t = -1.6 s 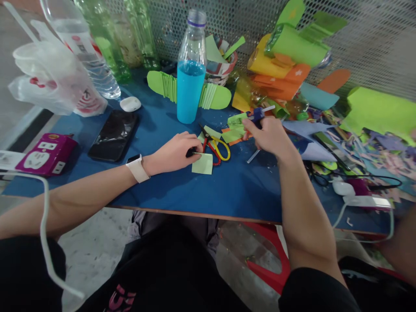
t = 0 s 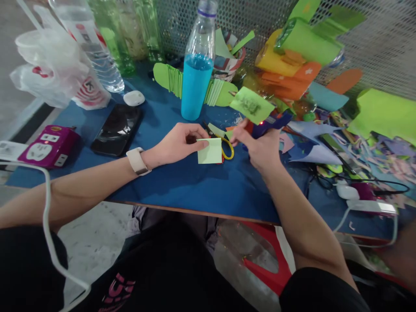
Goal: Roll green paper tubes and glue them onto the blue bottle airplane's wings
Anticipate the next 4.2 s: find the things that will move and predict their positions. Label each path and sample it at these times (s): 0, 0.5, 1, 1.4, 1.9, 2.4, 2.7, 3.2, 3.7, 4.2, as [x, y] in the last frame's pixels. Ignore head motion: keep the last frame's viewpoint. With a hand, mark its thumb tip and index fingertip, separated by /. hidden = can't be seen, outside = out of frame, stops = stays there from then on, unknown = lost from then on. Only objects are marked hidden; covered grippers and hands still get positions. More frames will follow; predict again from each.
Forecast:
dark blue hot glue gun: [263, 128] [271, 129] [249, 143] [251, 145] [248, 145] [247, 143] [242, 136] stops
right hand: [232, 123]/[238, 129] [260, 137]/[274, 133] [251, 149]/[252, 143] [256, 153]/[251, 140] [248, 153]/[254, 145] [250, 151]/[258, 139] [224, 136]/[224, 134] [209, 145]/[210, 145] [210, 146]/[209, 145] [210, 149]/[210, 144]

